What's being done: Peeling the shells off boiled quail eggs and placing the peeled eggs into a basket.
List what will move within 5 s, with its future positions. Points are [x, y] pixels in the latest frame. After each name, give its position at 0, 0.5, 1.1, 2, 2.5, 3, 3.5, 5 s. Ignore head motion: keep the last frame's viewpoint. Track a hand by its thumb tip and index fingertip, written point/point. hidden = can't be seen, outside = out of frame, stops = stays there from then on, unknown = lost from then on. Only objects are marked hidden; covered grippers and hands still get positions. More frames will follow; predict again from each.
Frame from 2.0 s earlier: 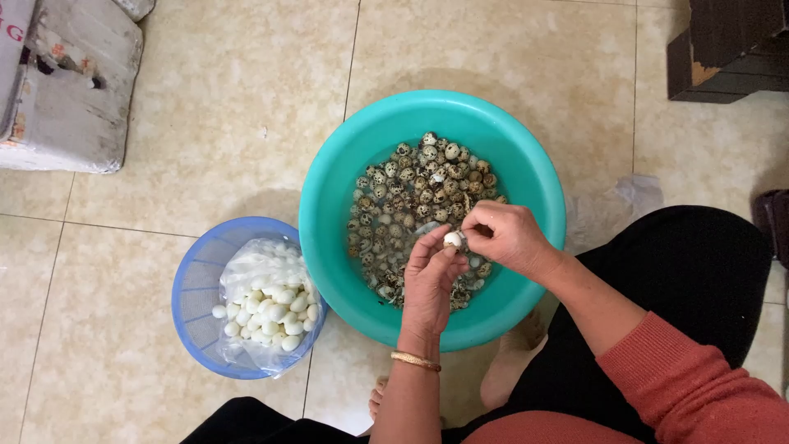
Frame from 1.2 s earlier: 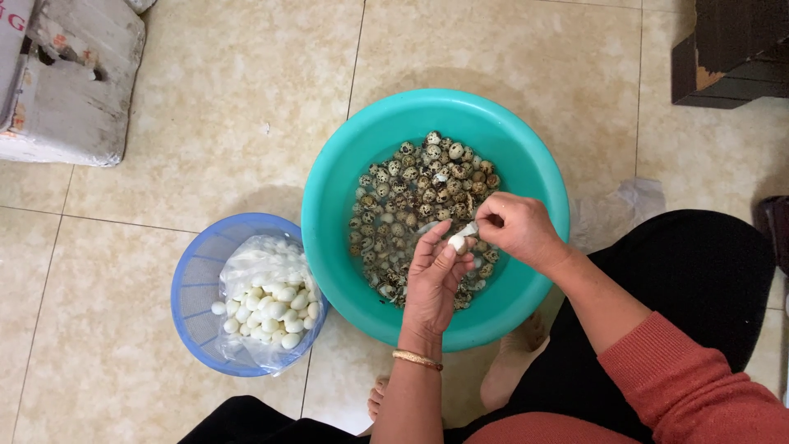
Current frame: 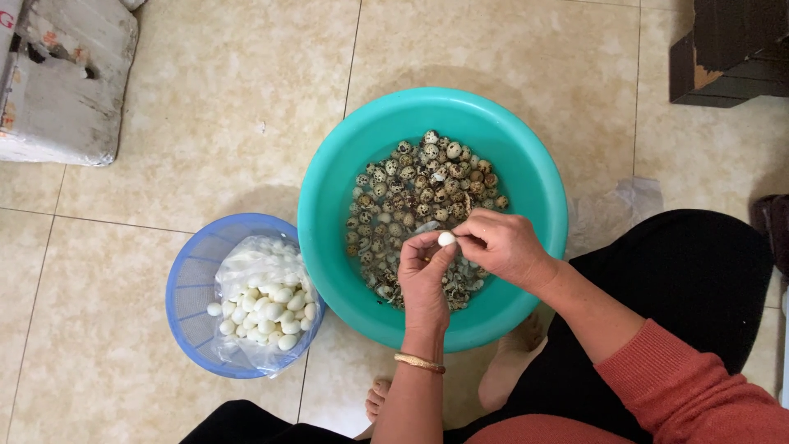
right hand: [461, 235]/[462, 241] [464, 229]/[467, 241] [465, 235]/[460, 233] [470, 233]/[471, 239] [482, 226]/[482, 227] [465, 234]/[463, 234] [469, 231]/[467, 235] [474, 231]/[469, 234]

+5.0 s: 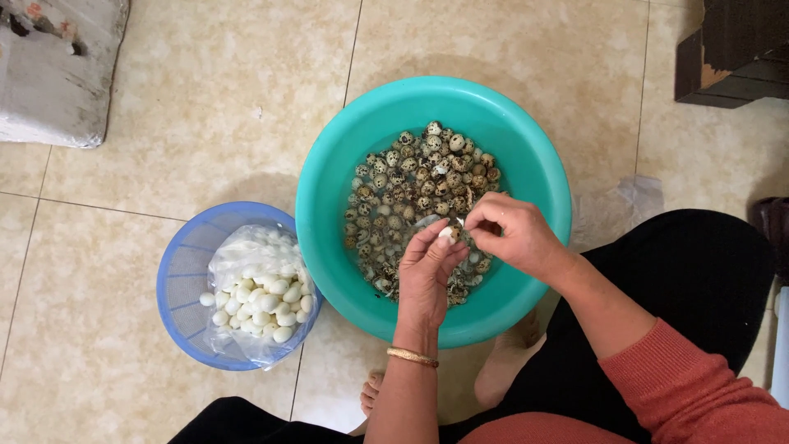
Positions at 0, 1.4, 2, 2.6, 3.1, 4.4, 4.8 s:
strip of eggshell: hidden [461, 224] [468, 223] [485, 205] [495, 200] [451, 228] [454, 229]
left hand: [443, 237]/[443, 222] [452, 237]/[449, 222] [430, 234]/[444, 224] [459, 244]/[458, 224] stops
right hand: [475, 226]/[471, 230] [473, 225]/[473, 234] [486, 214]/[485, 215] [506, 195]/[505, 190] [516, 187]/[516, 181] [461, 235]/[458, 236] [463, 224]/[471, 241]

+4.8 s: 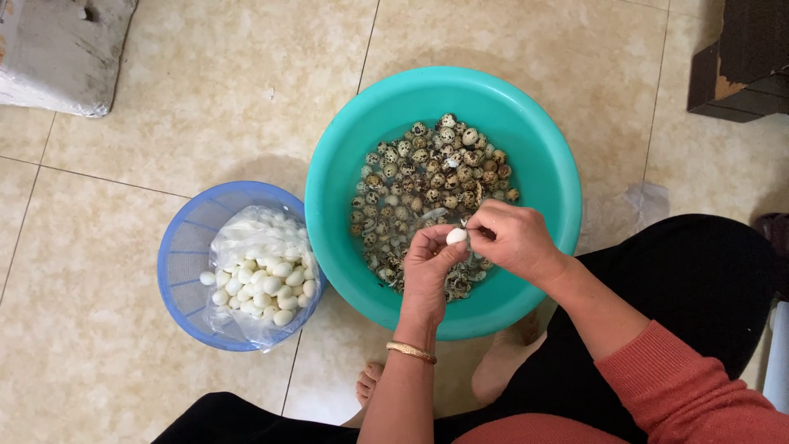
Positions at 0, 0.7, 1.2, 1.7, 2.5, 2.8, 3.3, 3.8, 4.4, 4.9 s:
quail egg: [456, 237] [457, 235] [458, 238] [436, 234] hidden hidden [474, 225] [413, 210] hidden hidden
strip of eggshell: [465, 226] [474, 236] [478, 239] [474, 225] hidden hidden hidden hidden hidden hidden
left hand: [465, 242]/[453, 231] [451, 236]/[455, 222] [457, 241]/[460, 227] [416, 231]/[450, 228] [422, 241]/[431, 240] [429, 251]/[430, 248] [445, 251]/[448, 246] [448, 247]/[451, 241] [419, 220]/[429, 224] [198, 239]/[204, 239]
right hand: [474, 221]/[481, 238] [477, 234]/[475, 234] [479, 233]/[476, 232] [487, 225]/[491, 235] [501, 228]/[502, 226] [493, 242]/[493, 234] [474, 232]/[473, 225] [413, 216]/[411, 210] [388, 180]/[388, 183] [500, 189]/[496, 195]

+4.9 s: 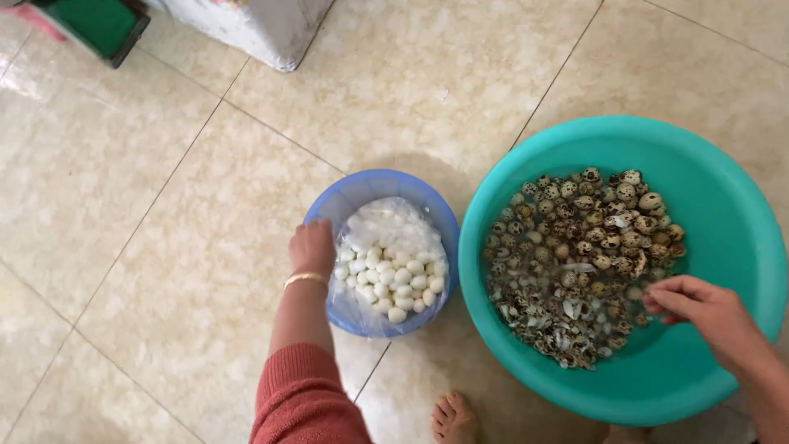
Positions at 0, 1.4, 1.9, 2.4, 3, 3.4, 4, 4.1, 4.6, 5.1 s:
left hand: [323, 235]/[327, 236] [328, 248]/[328, 253] [320, 252]/[319, 251] [401, 286]/[389, 276] [565, 286]/[560, 284] [553, 279]/[552, 274] [635, 290]/[636, 293] [640, 296]/[639, 289] [651, 310]/[634, 299] [648, 313]/[633, 301]
right hand: [660, 292]/[649, 296] [658, 319]/[649, 324] unknown

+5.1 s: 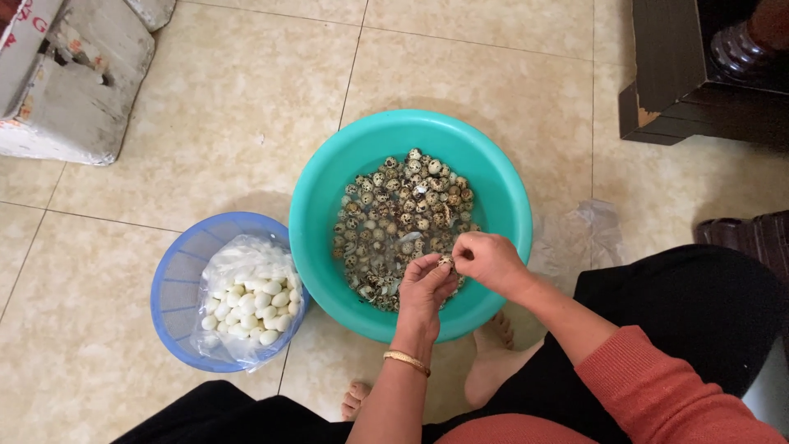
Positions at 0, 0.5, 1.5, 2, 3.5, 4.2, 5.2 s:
left hand: [446, 265]/[439, 260] [434, 261]/[433, 248] [438, 261]/[429, 244] [438, 260]/[436, 241] [454, 264]/[440, 249] stops

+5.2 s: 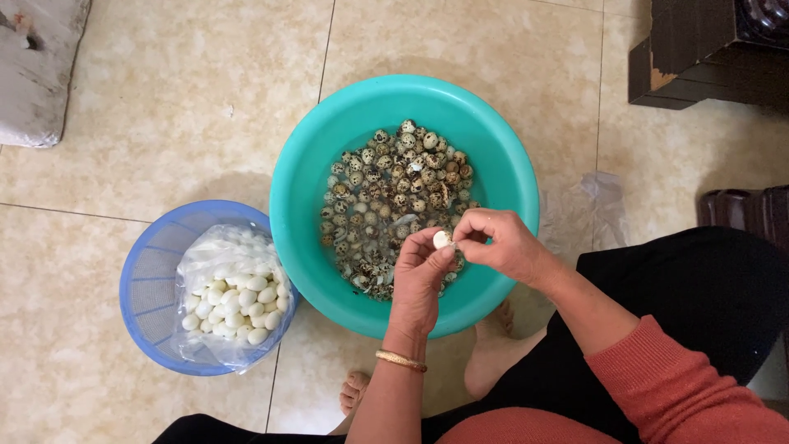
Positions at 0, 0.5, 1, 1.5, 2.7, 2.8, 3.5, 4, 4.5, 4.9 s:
right hand: [461, 245]/[461, 246] [475, 233]/[469, 234] [467, 236]/[460, 237] [466, 238]/[463, 238] [462, 234]/[465, 243] [463, 232]/[466, 245] [470, 235]/[467, 234] [465, 230]/[472, 243] [471, 243]/[473, 250] [484, 231]/[486, 235]

